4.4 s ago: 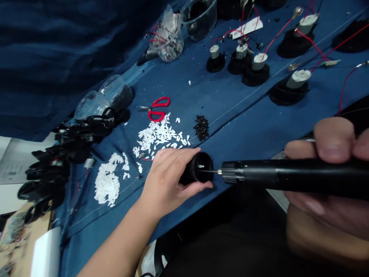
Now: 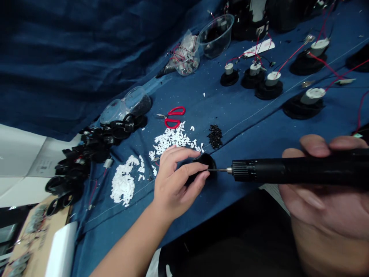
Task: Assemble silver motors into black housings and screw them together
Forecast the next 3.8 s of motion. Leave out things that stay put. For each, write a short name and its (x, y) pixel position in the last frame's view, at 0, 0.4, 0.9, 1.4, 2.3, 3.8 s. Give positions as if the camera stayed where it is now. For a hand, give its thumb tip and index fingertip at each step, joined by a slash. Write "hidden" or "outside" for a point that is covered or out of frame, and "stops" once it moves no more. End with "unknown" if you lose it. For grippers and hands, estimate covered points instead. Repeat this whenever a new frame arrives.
black electric screwdriver: (306, 170) (307, 171) (306, 172) (308, 168) (308, 170) (236, 112)
black housing with motor: (205, 167) (205, 167) (206, 167) (204, 170) (209, 172) (190, 176)
left hand: (204, 170)/(207, 169) (208, 174)/(204, 172) (207, 174)/(205, 173) (219, 188)/(208, 151) (218, 188)/(214, 157) (198, 183)/(195, 171)
right hand: outside/(338, 144) outside/(336, 148) outside/(333, 149) outside/(336, 148) outside/(319, 160) (259, 103)/(236, 115)

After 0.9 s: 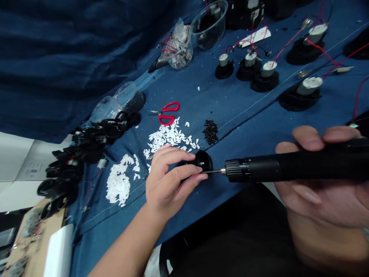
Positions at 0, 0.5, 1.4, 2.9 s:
black electric screwdriver: (303, 165) (305, 162) (305, 164) (230, 105)
black housing with motor: (201, 164) (199, 168) (204, 169) (184, 174)
left hand: (202, 172)/(200, 171) (215, 184)/(203, 148) (214, 185)/(209, 154) (193, 181)/(189, 169)
right hand: outside/(330, 141) outside/(333, 140) outside/(316, 153) (254, 95)/(230, 108)

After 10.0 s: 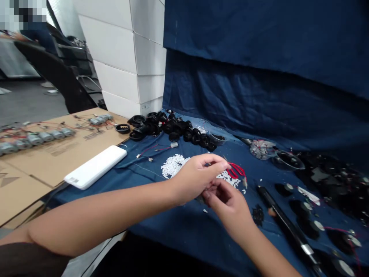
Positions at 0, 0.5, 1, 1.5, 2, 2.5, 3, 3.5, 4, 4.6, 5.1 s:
silver motor with wires: (140, 174) (204, 191) (227, 185) (226, 184) (212, 189) (212, 195) (211, 195) (209, 195) (209, 194) hidden hidden
left hand: (230, 163)/(227, 170) (225, 162)/(226, 163) (169, 189)/(169, 190) (176, 187)/(175, 191) (198, 194)/(197, 195) (203, 191)/(205, 191) (201, 193)/(202, 192) (201, 192)/(199, 192) (200, 192)/(199, 192) (207, 199)/(207, 205) (204, 202)/(206, 208)
right hand: (204, 192)/(204, 189) (202, 195)/(204, 191) (232, 182)/(229, 178) (230, 180)/(228, 179) (211, 190)/(213, 181) (209, 202)/(211, 192) (208, 200)/(212, 193) (205, 201)/(206, 194) (202, 197)/(208, 197) (211, 199)/(217, 204) unknown

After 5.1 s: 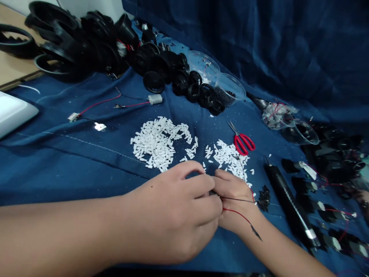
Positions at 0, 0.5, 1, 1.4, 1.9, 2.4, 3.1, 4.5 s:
silver motor with wires: hidden hidden (220, 181) (233, 168) (245, 178) (236, 189) (234, 195) hidden
round black housing: (154, 82) (154, 82) (150, 79) (154, 68) (189, 154) (196, 171) (202, 179) (246, 239)
left hand: (211, 220)/(209, 219) (212, 214)/(203, 215) (163, 82)/(164, 62) (169, 56)/(165, 53) (204, 141)/(215, 156) (220, 151)/(218, 166) (223, 162)/(226, 175) (274, 265)/(323, 222)

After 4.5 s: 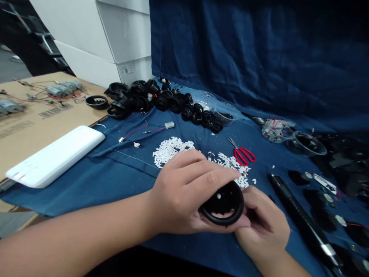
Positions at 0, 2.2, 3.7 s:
black electric screwdriver: (303, 217) (303, 217) outside
silver motor with wires: hidden (278, 202) (269, 218)
round black housing: (222, 202) (255, 187) (275, 223)
left hand: (241, 220)/(249, 178) (243, 204)/(261, 168) (335, 208)/(326, 205)
right hand: (229, 205)/(231, 204) outside outside

